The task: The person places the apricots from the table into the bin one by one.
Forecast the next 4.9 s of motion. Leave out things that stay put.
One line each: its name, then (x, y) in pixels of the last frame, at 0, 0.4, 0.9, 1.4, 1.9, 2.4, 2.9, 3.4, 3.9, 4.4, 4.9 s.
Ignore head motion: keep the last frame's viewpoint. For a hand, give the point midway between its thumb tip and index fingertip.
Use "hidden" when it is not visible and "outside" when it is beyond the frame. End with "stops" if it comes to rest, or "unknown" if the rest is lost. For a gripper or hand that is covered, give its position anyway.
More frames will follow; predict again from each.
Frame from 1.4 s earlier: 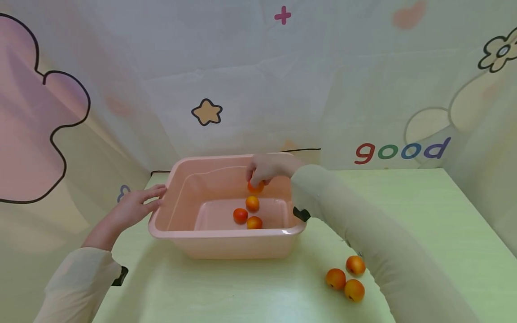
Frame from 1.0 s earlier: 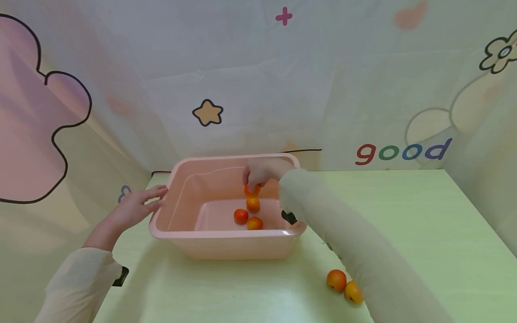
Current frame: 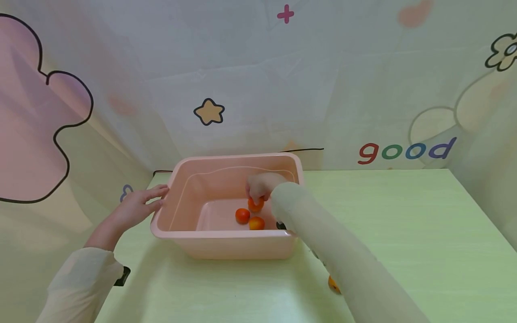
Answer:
red-orange apricot: (256, 204) (258, 205) (268, 212) stops
right hand: (257, 197) (258, 198) (255, 197) (258, 188) (274, 181) (304, 183) (331, 211) (343, 241) (352, 256) (354, 261) (355, 265)

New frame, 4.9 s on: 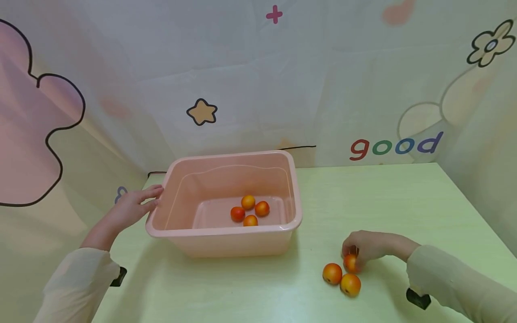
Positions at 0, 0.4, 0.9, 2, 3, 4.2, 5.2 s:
orange apricot: (351, 262) (348, 251) (340, 235) (315, 194) (259, 182) (223, 187) (216, 198)
right hand: (347, 258) (343, 247) (336, 231) (315, 196) (265, 183) (230, 190) (223, 198)

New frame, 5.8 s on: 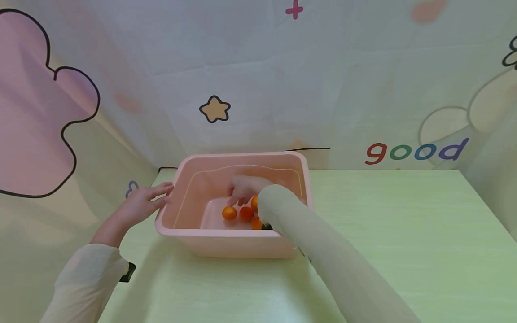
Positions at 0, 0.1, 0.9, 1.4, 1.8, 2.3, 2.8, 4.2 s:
orange apricot: (229, 214) (211, 232) stops
right hand: (231, 199) (232, 198) (246, 185) (254, 183) (277, 183) (302, 197) (324, 219) (335, 270)

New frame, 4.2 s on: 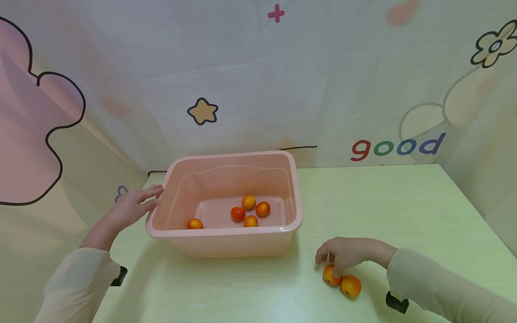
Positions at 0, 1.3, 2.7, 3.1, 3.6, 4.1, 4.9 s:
orange apricot: (332, 275) (327, 258) (319, 206) (302, 192) (278, 186) (251, 182) (230, 182)
right hand: (324, 264) (323, 252) (315, 205) (301, 194) (279, 188) (252, 183) (232, 181)

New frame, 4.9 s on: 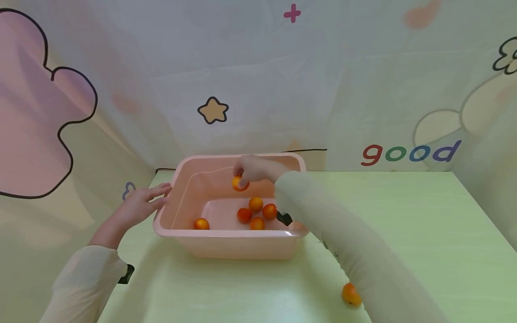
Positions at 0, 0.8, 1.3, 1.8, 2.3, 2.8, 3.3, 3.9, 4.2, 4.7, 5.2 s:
orange apricot: (240, 183) (232, 191) (228, 198) (232, 228) stops

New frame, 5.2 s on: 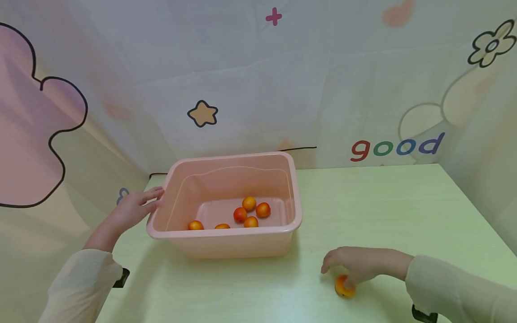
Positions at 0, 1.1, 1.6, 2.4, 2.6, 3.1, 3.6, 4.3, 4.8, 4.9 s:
yellow-orange apricot: (345, 286) (337, 274) (327, 254) (322, 223) (318, 215) (297, 197) (274, 188) (242, 187) (228, 188) (227, 189)
right hand: (332, 273) (331, 270) (325, 250) (318, 222) (314, 215) (294, 198) (272, 189) (242, 188) (231, 188) (230, 188)

